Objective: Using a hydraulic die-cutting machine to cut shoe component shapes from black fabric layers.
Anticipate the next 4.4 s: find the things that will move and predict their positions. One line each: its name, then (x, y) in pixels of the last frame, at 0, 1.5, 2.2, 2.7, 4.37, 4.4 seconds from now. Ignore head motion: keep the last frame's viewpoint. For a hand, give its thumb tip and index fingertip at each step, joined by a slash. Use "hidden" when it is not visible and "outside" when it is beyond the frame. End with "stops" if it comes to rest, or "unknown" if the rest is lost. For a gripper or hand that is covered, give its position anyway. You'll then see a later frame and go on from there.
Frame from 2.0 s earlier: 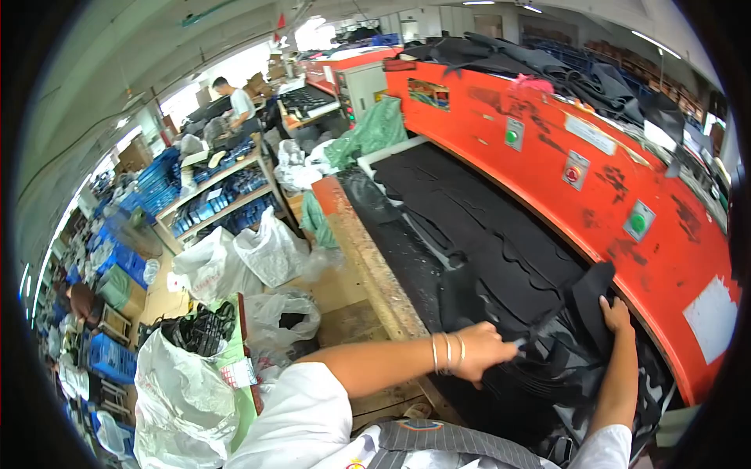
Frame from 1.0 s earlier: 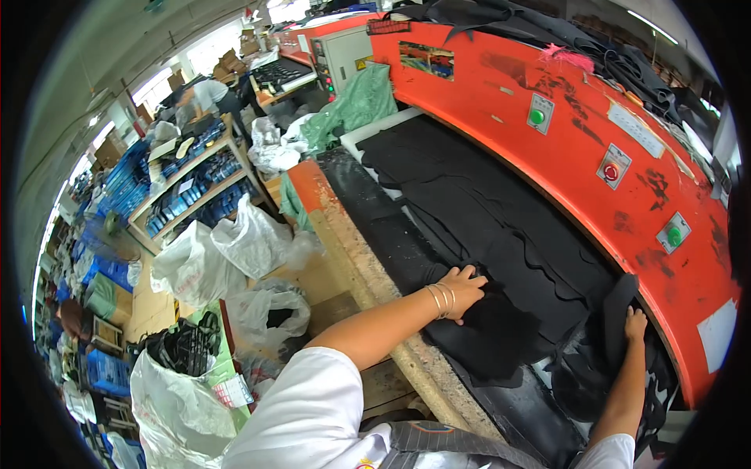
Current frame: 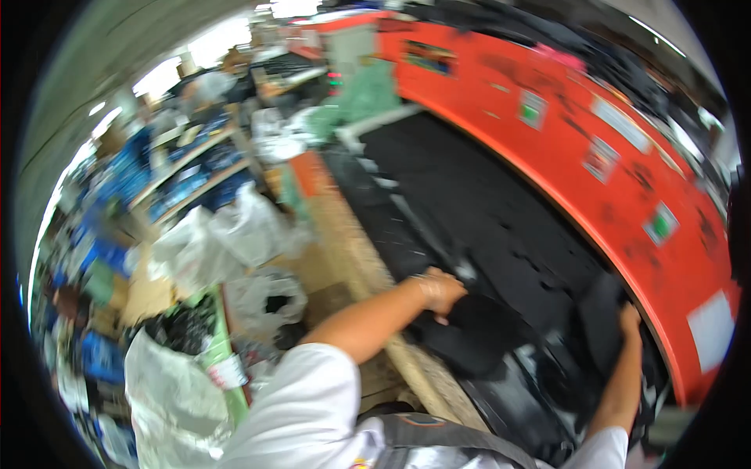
bundle of black cut fabric pieces: (475, 332) (535, 425) (287, 288) (212, 403) hidden hidden
left hand: (437, 323)/(454, 298) (538, 403)/(557, 397) (286, 312)/(289, 292) (194, 411)/(199, 404) (522, 261)/(524, 256) (523, 260)/(524, 256)
right hand: (620, 308)/(624, 308) (579, 383)/(574, 371) (589, 342)/(590, 332) (493, 298)/(494, 287) (570, 239)/(567, 242) (570, 239)/(567, 242)

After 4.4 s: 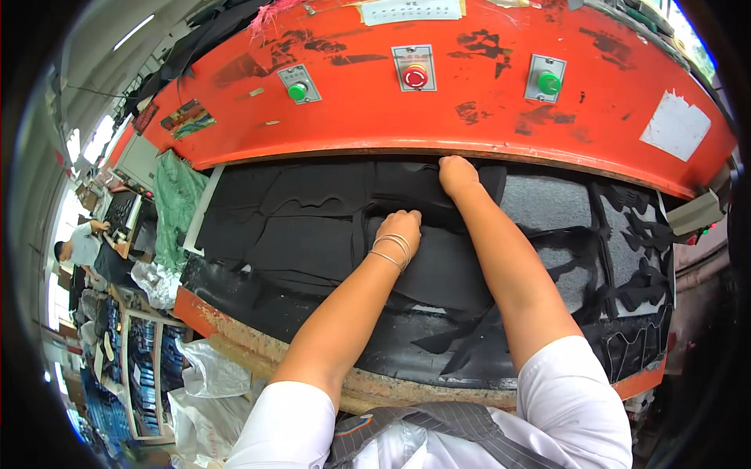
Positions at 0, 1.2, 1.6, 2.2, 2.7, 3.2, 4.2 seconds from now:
bundle of black cut fabric pieces: (439, 263) (397, 306) (418, 320) (416, 302) (401, 336) (392, 360) (392, 344)
left hand: (415, 230)/(412, 225) (388, 362)/(399, 346) (399, 370)/(403, 358) (394, 347)/(395, 333) (389, 347)/(398, 340) (361, 380)/(366, 364) (377, 372)/(387, 335)
right hand: (443, 166)/(442, 169) (448, 158)/(448, 161) (457, 158)/(458, 158) (427, 211)/(448, 192) (405, 330)/(409, 320) (500, 170)/(518, 177) (524, 162)/(529, 154)

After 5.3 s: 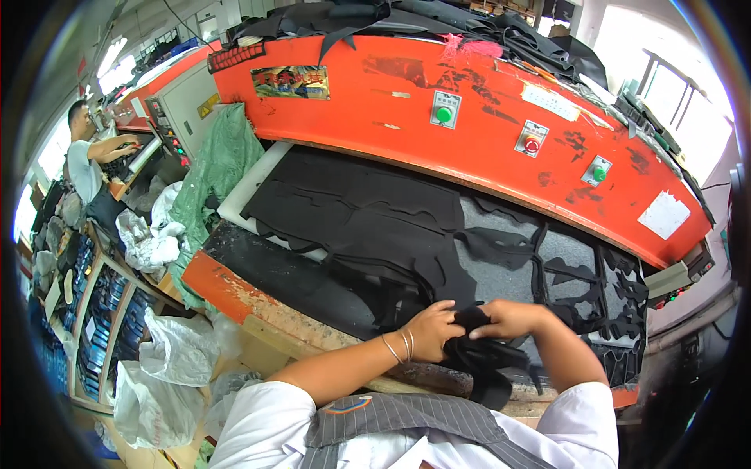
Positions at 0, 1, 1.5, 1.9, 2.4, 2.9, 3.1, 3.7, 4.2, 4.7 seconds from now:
bundle of black cut fabric pieces: (479, 346) (292, 251) (324, 252) (316, 264) (301, 281) (286, 280) (295, 282) (307, 276) (270, 273) (289, 269)
left hand: (446, 351)/(460, 337) (264, 228)/(286, 207) (299, 230)/(321, 207) (301, 241)/(310, 221) (271, 272)/(277, 258) (266, 278)/(274, 263) (271, 279)/(287, 257) (271, 271)/(283, 240) (230, 281)/(224, 249) (264, 281)/(265, 228)
right hand: (476, 333)/(469, 319) (419, 227)/(420, 228) (405, 281)/(417, 260) (610, 236)/(617, 239) (275, 239)/(281, 237) (318, 212)/(322, 208) (328, 208)/(333, 206) (299, 211)/(298, 214) (443, 196)/(463, 207) (441, 197)/(455, 188)

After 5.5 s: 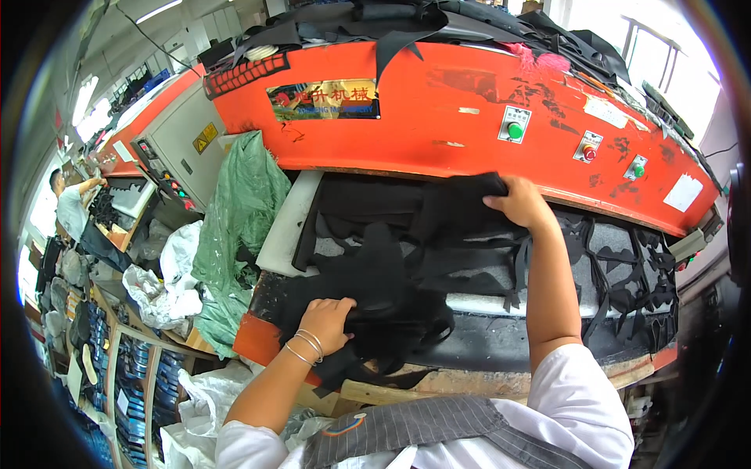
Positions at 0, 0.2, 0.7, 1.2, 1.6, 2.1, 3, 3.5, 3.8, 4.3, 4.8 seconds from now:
bundle of black cut fabric pieces: (370, 311) (374, 309) (345, 336) (357, 332) (357, 328) (362, 324) (394, 359) (402, 355) (346, 364) outside outside
left hand: (350, 335)/(353, 308) (348, 333)/(356, 291) (364, 325)/(376, 276) (369, 349)/(375, 334) (356, 328)/(347, 297) (361, 328)/(343, 296) (380, 371)/(367, 361) (386, 371)/(372, 355) (320, 398)/(298, 382) outside outside
right hand: (488, 201)/(491, 170) (413, 167)/(422, 142) (230, 244)/(242, 227) (438, 189)/(447, 191) (401, 196)/(414, 196) (385, 190)/(400, 189) (373, 331)/(351, 313) (384, 296)/(366, 293) (382, 262)/(392, 260) (319, 359)/(298, 334) (222, 466)/(223, 455)

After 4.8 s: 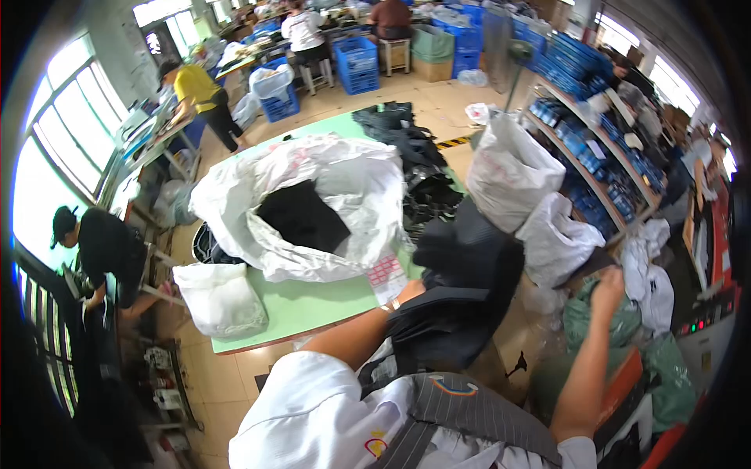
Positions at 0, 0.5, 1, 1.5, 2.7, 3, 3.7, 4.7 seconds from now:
bundle of black cut fabric pieces: (458, 287) (335, 234) (319, 198) (335, 203) hidden hidden hidden hidden
left hand: (423, 270)/(431, 262) (316, 209)/(327, 210) (297, 191)/(304, 197) (336, 271)/(331, 266) outside unknown
right hand: (605, 268)/(603, 272) (516, 359)/(522, 367) (497, 464)/(502, 467) (455, 425)/(456, 429) unknown

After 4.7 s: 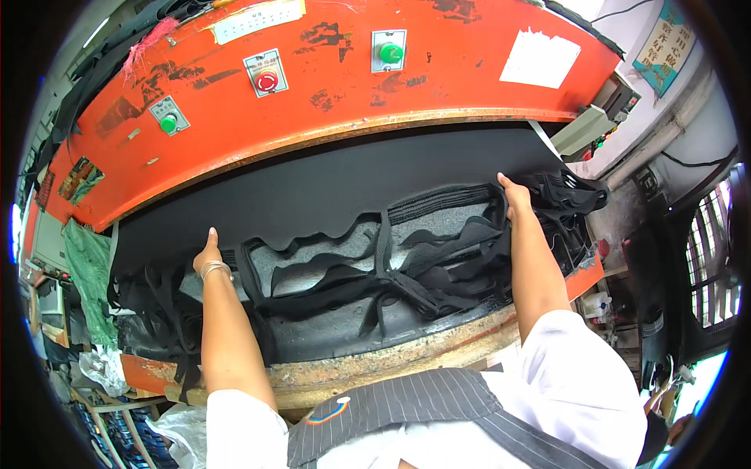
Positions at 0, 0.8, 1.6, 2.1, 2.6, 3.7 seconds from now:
layered black fabric sheet: (358, 229) (366, 234) (324, 227) (289, 251) (253, 244) (242, 263)
metal cutting die: (575, 250) hidden (562, 268) (557, 249) hidden (243, 223)
left hand: (210, 228)/(211, 251) (217, 255)/(216, 278) (214, 317)/(203, 327) (144, 336)/(155, 339) (146, 330)/(133, 327) (149, 358)/(147, 345)
right hand: (495, 173)/(494, 181) (554, 188)/(546, 181) (567, 282)/(570, 263) (568, 267)/(569, 259) unknown

